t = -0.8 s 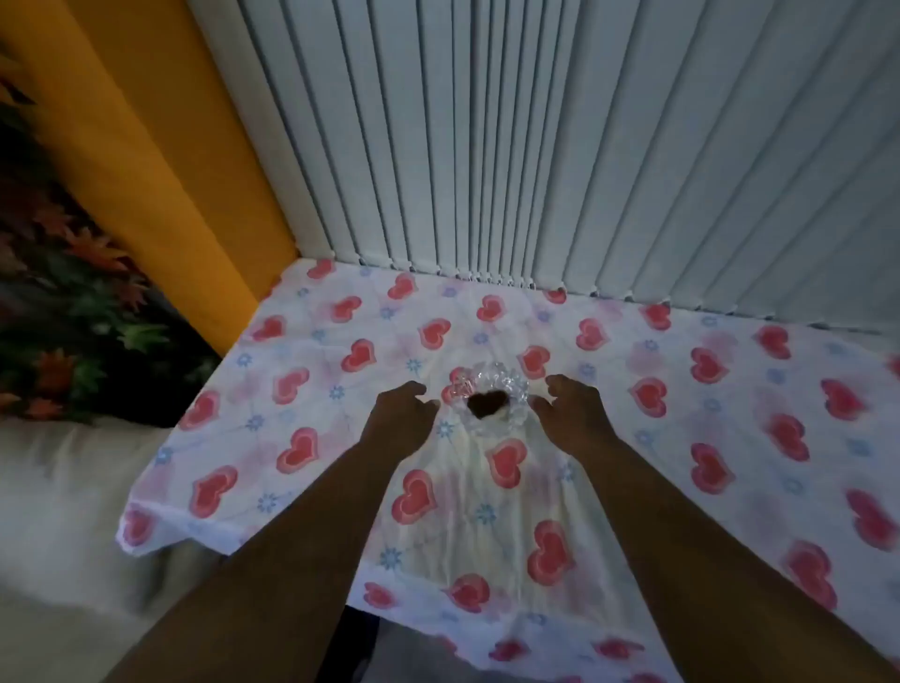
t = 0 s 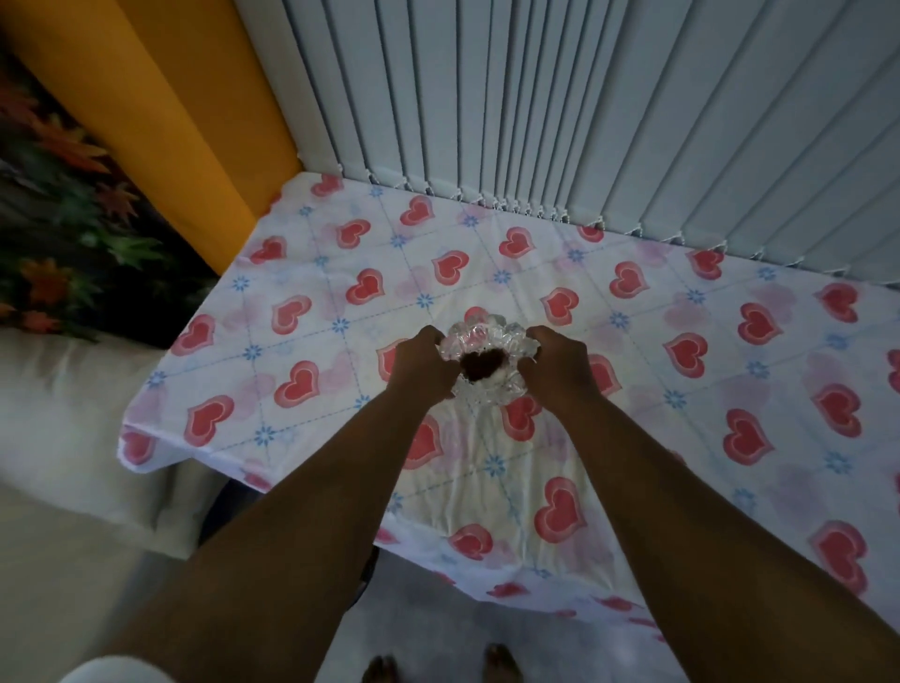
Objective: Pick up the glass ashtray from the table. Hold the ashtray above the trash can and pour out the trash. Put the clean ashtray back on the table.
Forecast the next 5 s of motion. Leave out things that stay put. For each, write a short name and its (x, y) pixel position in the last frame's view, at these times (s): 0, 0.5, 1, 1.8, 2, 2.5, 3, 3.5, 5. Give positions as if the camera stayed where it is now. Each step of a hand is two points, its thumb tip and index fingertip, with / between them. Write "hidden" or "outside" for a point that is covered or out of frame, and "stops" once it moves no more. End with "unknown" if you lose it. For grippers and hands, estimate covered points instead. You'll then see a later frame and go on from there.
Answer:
clear glass ashtray: (487, 359) (308, 497) (226, 632) (299, 571) (304, 568) (299, 584) (295, 591) (297, 569) (249, 591)
left hand: (455, 366)/(445, 346) (269, 517)/(254, 477) (194, 661)/(185, 626) (280, 584)/(271, 563) (279, 577)/(275, 557) (277, 595)/(252, 578) (280, 595)/(252, 582) (278, 593)/(249, 579) (265, 661)/(207, 547)
right hand: (525, 357)/(529, 335) (347, 485)/(348, 433) (259, 611)/(249, 566) (310, 535)/(290, 565) (307, 541)/(287, 567) (315, 607)/(283, 573) (307, 612)/(278, 579) (291, 591)/(296, 559) (235, 668)/(287, 512)

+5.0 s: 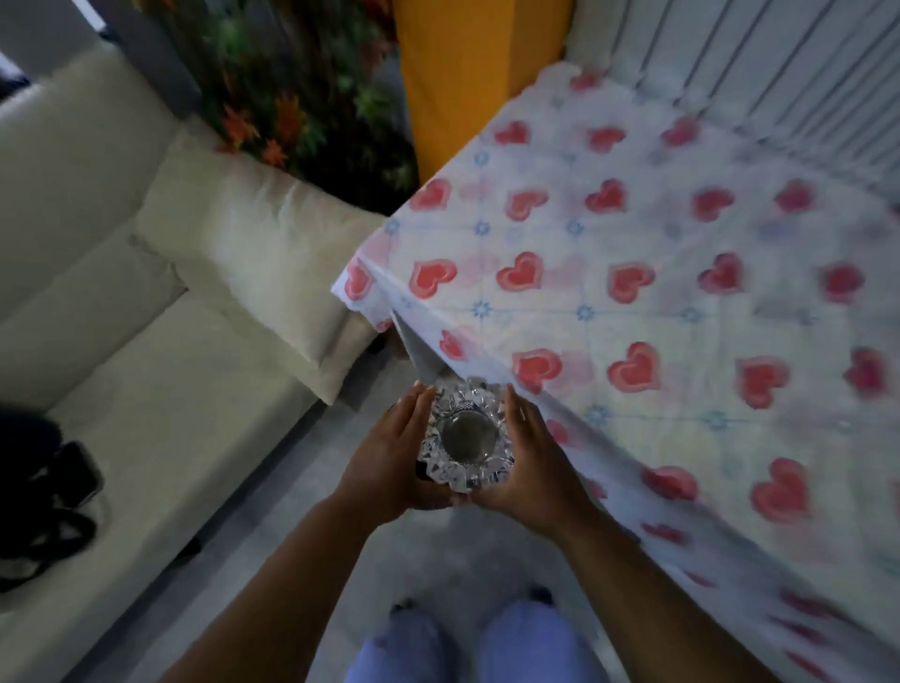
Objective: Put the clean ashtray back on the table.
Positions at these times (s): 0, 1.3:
clear glass ashtray: (467, 435) (780, 311)
left hand: (467, 499)/(429, 385) (760, 361)/(751, 266)
right hand: (454, 492)/(510, 381) (760, 363)/(840, 284)

